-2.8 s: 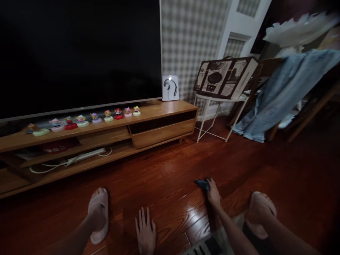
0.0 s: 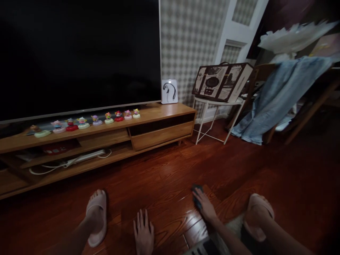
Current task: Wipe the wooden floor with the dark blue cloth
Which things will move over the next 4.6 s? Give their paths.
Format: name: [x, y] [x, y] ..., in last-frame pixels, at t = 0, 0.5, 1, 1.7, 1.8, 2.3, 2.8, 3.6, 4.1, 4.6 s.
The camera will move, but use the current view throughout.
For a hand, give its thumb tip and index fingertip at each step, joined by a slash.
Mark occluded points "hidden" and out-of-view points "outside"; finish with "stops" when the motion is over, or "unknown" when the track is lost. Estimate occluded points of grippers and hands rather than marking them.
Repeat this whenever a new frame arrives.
dark blue cloth: [198, 196] [182, 207] [184, 196] [174, 218] [178, 210] [183, 212] [200, 195] [178, 195] [175, 203] [198, 189]
right hand: [200, 206]/[192, 194] [179, 218]/[177, 203] [182, 205]/[181, 193] [165, 231]/[166, 212] [172, 219]/[172, 203] [179, 225]/[175, 209] [195, 200]/[194, 189] [178, 201]/[178, 190] [177, 215]/[170, 196] [200, 198]/[199, 182]

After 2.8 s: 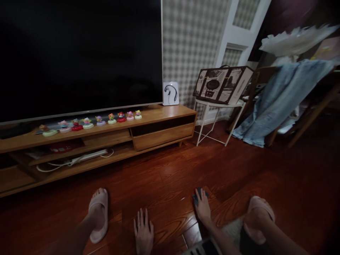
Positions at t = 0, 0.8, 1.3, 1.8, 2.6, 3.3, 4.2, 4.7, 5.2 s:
dark blue cloth: [200, 196] [178, 196] [175, 204] [198, 190] [212, 192] [164, 208] [169, 191] [214, 190] [187, 184]
right hand: [195, 201]/[194, 191] [178, 202]/[178, 191] [176, 215]/[170, 197] [200, 199]/[199, 184] [212, 199]/[208, 190] [168, 220]/[158, 206] [170, 203]/[164, 189] [213, 197]/[208, 188] [184, 193]/[182, 182]

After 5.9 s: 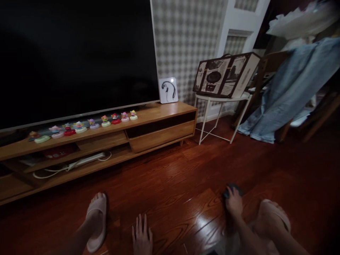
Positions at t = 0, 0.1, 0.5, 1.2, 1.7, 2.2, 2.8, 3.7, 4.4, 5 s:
dark blue cloth: [233, 192] [248, 201] [218, 183] [141, 192] [236, 194] [171, 220] [200, 214] [166, 246] [176, 220] [176, 215]
left hand: [146, 228]/[144, 215] [146, 229]/[144, 215] [141, 221]/[138, 211] [129, 210]/[127, 198] [150, 228]/[147, 216] [147, 229]/[144, 214] [147, 227]/[145, 213] [148, 228]/[145, 213] [148, 228]/[145, 214] [182, 231]/[180, 212]
right hand: [227, 198]/[225, 188] [239, 203]/[242, 193] [212, 185]/[217, 178] [146, 201]/[137, 194] [230, 199]/[229, 188] [174, 234]/[165, 217] [202, 226]/[193, 207] outside/[154, 246] [176, 235]/[177, 214] [189, 231]/[187, 215]

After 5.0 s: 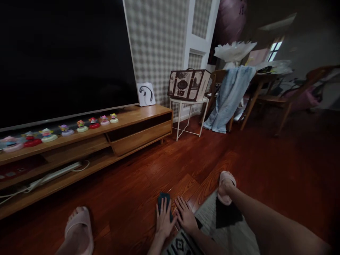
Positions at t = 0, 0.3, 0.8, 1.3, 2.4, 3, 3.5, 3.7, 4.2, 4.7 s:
dark blue cloth: [164, 204] [156, 200] [141, 196] [150, 194] [139, 200] [139, 198] [163, 207] [132, 198] [160, 205] [128, 205]
left hand: [170, 215]/[167, 200] [161, 211]/[160, 197] [142, 203]/[142, 192] [148, 202]/[148, 190] [141, 205]/[139, 195] [143, 203]/[140, 193] [159, 218]/[166, 202] [134, 204]/[134, 195] [160, 216]/[162, 199] [132, 209]/[129, 199]

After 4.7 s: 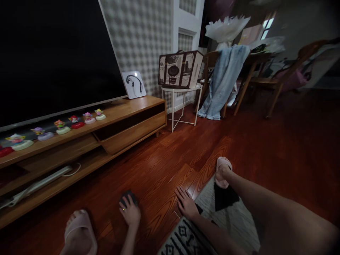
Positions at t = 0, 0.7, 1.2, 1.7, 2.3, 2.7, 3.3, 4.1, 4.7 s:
dark blue cloth: [129, 200] [121, 200] [158, 190] [141, 197] [133, 192] [142, 199] [123, 192] [132, 199] [128, 196]
left hand: [133, 204]/[130, 194] [125, 203]/[124, 193] [152, 200]/[155, 185] [146, 205]/[144, 191] [127, 205]/[131, 189] [143, 212]/[145, 194] [128, 199]/[127, 186] [138, 202]/[136, 193] [132, 200]/[132, 190]

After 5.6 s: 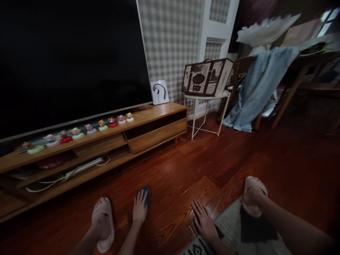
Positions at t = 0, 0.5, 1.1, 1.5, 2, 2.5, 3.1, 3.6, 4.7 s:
dark blue cloth: [144, 197] [174, 206] [156, 199] [151, 200] [176, 209] [175, 207] [175, 205] [174, 201] [212, 184]
left hand: [142, 205]/[146, 193] [176, 219]/[177, 201] [147, 211]/[157, 196] [155, 208]/[153, 196] [169, 211]/[166, 198] [154, 220]/[151, 209] stops
right hand: [193, 215]/[189, 203] [194, 215]/[189, 203] [194, 215]/[189, 203] [193, 215]/[189, 202] [194, 216]/[189, 203] [175, 219]/[171, 202] [178, 221]/[170, 204] [172, 212]/[168, 198] [213, 187]/[206, 177]

